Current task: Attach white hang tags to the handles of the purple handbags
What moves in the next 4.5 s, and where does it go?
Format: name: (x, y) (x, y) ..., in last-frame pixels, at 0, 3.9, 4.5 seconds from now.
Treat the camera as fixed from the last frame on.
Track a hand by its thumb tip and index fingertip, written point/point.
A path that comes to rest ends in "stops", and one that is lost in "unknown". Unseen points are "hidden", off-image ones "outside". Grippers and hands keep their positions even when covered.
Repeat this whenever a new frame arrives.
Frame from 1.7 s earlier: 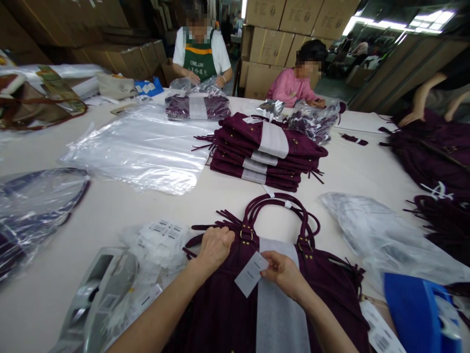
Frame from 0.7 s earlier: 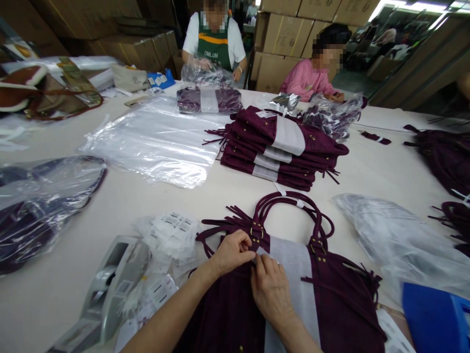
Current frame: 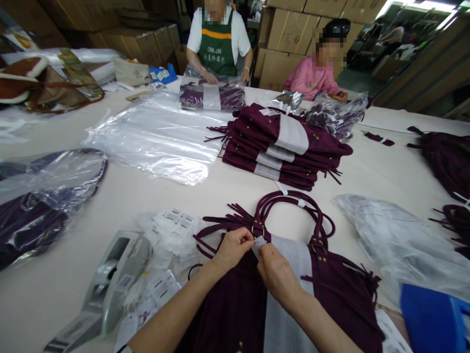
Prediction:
purple handbag: (286, 299) (282, 262) (286, 301)
grey barcode tag: (258, 247) (256, 235) (258, 240)
right hand: (264, 256)/(258, 258) (258, 251)/(255, 253) (262, 256)/(261, 249)

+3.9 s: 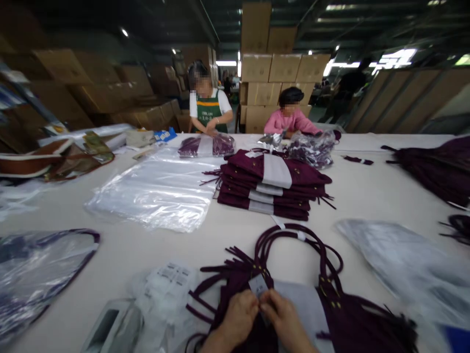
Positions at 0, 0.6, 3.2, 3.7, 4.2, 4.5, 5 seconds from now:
purple handbag: (294, 322) outside (319, 351) outside (313, 337) (310, 340) (306, 347)
grey barcode tag: (258, 286) (261, 296) hidden hidden hidden hidden (247, 341)
right hand: (264, 308)/(261, 311) (268, 315)/(266, 305) outside outside (433, 305)/(416, 283) (408, 312)/(387, 295) (393, 296)/(385, 293)

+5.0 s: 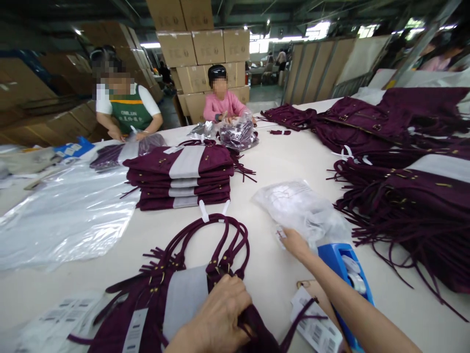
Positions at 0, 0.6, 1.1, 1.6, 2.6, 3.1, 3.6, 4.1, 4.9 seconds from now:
purple handbag: (187, 314) outside outside outside outside outside (205, 319) (205, 312) (199, 316)
white hang tag with red logo: (281, 235) (235, 327) outside outside outside outside (173, 332) (175, 328) (169, 310)
left hand: (249, 328)/(250, 316) (225, 305)/(231, 288) (165, 291)/(171, 297) (151, 305)/(158, 308) outside (137, 343)/(146, 339) (156, 275)/(161, 270) (153, 280)/(161, 276) (146, 276)/(145, 276)
right hand: (280, 239)/(277, 239) (233, 331)/(228, 318) outside outside outside outside/(141, 348) (156, 282)/(161, 289) (164, 273)/(168, 279) (159, 285)/(163, 276)

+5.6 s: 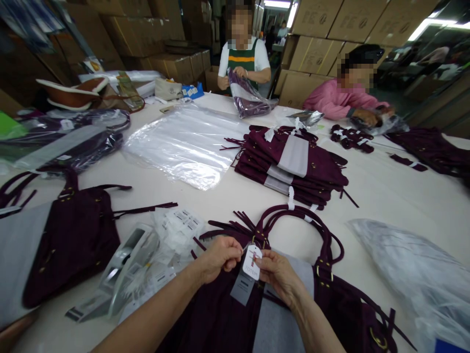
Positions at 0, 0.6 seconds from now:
left hand: (242, 255)/(241, 253) (253, 293)/(256, 273)

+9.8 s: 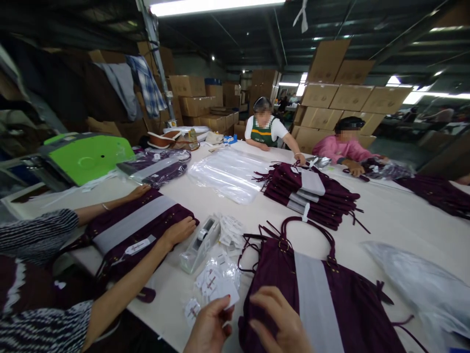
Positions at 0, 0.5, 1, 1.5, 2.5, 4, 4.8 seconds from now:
clear plastic bag of hang tags: (215, 277) (215, 277) (220, 269) (218, 268) (214, 266) stops
left hand: (226, 296)/(224, 295) (215, 271)/(215, 283) (216, 250)/(215, 254) unknown
right hand: (257, 316)/(249, 290) (238, 306)/(228, 300) (237, 280)/(231, 280) (222, 279)/(223, 282) (227, 283)/(217, 271) (227, 284)/(220, 275) (227, 283)/(220, 275)

